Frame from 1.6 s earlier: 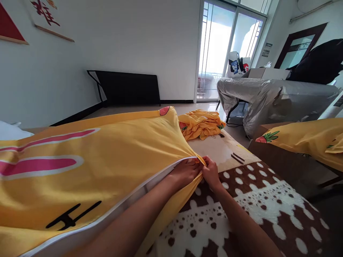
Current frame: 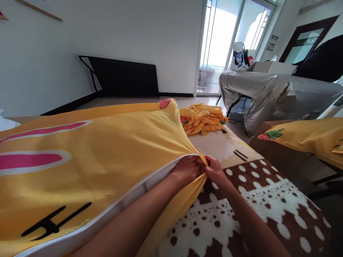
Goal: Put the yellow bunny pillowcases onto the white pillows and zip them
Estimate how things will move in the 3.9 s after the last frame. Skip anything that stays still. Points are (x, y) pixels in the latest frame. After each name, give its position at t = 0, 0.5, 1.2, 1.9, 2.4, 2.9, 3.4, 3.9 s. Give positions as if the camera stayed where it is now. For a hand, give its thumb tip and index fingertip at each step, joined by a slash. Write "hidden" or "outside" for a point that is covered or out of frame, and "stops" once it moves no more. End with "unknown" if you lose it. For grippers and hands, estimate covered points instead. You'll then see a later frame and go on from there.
yellow bunny pillowcase: (99, 164) (100, 163) (98, 162) (102, 162) (103, 162) (103, 161) (104, 163) (102, 175)
white pillow: (110, 216) (108, 215) (109, 215) (115, 211) (117, 206) (117, 206) (118, 205) (65, 208)
left hand: (201, 170)/(201, 169) (200, 171)/(203, 169) (199, 165)/(205, 163) (197, 161)/(197, 162) (198, 162)/(197, 163) unknown
right hand: (200, 165)/(198, 162) (204, 164)/(200, 161) (204, 164)/(201, 165) (201, 160)/(200, 167) (202, 162)/(203, 168) (201, 162)/(202, 169) (201, 164)/(201, 170) (203, 155)/(201, 161)

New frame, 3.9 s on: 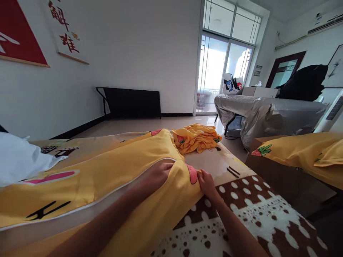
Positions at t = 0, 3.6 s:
yellow bunny pillowcase: (110, 189) (113, 211)
white pillow: (80, 216) (99, 202)
left hand: (181, 168)/(183, 176) (47, 236)/(47, 256)
right hand: (197, 172)/(195, 178) (162, 193)/(162, 200)

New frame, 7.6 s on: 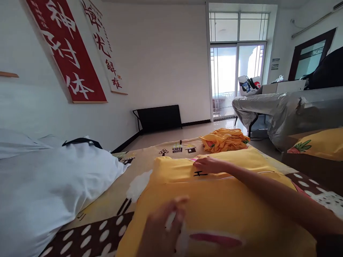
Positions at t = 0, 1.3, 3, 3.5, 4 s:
yellow bunny pillowcase: (214, 203) (212, 188) (195, 173) (179, 171) (186, 171)
left hand: (184, 211)/(189, 200) (163, 156)/(162, 159) (169, 170)/(165, 178) unknown
right hand: (195, 168)/(197, 174) (262, 138)/(261, 144) (245, 149)/(245, 151) (235, 146)/(234, 150) (234, 149)/(233, 153)

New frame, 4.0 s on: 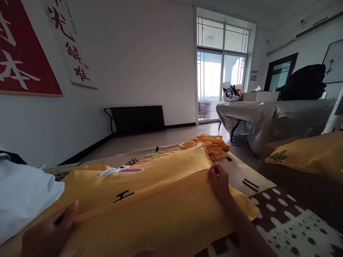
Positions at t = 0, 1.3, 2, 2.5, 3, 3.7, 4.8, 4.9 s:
yellow bunny pillowcase: (145, 203) (150, 197) stops
right hand: (212, 167)/(211, 172) (207, 170)/(209, 175) (208, 171)/(209, 176) (208, 170)/(208, 174) (208, 170)/(207, 173) (207, 169)/(208, 173) (207, 172)/(203, 173) (206, 173)/(202, 173)

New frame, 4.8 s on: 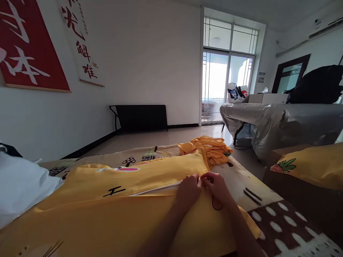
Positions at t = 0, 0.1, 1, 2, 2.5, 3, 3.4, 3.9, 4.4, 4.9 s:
yellow bunny pillowcase: (137, 203) (137, 203) (141, 202) (142, 202) (142, 202) (133, 209) (127, 226) (123, 229) (101, 198) (122, 188)
left hand: (199, 179)/(200, 183) (198, 179)/(199, 183) (187, 179)/(186, 182) (165, 185)/(163, 191) (165, 192)/(164, 198) (167, 203)/(167, 209) (156, 237)/(156, 240) (30, 254)/outside outside outside
right hand: (203, 179)/(199, 179) (203, 180)/(198, 179) (200, 180)/(194, 179) (181, 189)/(179, 193) (198, 186)/(196, 174) (177, 198)/(173, 197) (177, 222)/(174, 226) (179, 215)/(179, 223) (167, 252)/outside (186, 208)/(178, 203)

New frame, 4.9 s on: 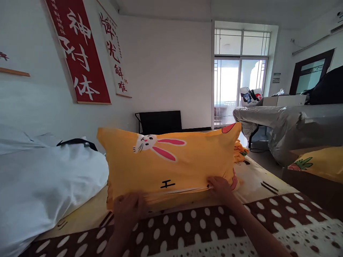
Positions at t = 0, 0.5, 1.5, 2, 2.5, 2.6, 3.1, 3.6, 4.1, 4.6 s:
yellow bunny pillowcase: (171, 168) (172, 167) (170, 168) (167, 171) (167, 170) (167, 165) (170, 170) (171, 170) (165, 168) (162, 167)
white pillow: hidden (166, 197) (170, 198) (172, 203) hidden hidden hidden hidden hidden hidden
left hand: (139, 197)/(140, 202) (159, 205)/(160, 206) (158, 208)/(159, 208) (157, 216)/(160, 213) (152, 205)/(151, 206) (150, 205)/(149, 206) (140, 210)/(141, 210) (171, 210)/(172, 216) (205, 196)/(206, 197) (202, 195)/(204, 199)
right hand: (213, 186)/(208, 182) (215, 188)/(211, 190) (210, 189)/(207, 185) (211, 188)/(209, 188) (215, 191)/(213, 191) (214, 191)/(211, 192) (214, 192)/(210, 192) (214, 193)/(212, 193) stops

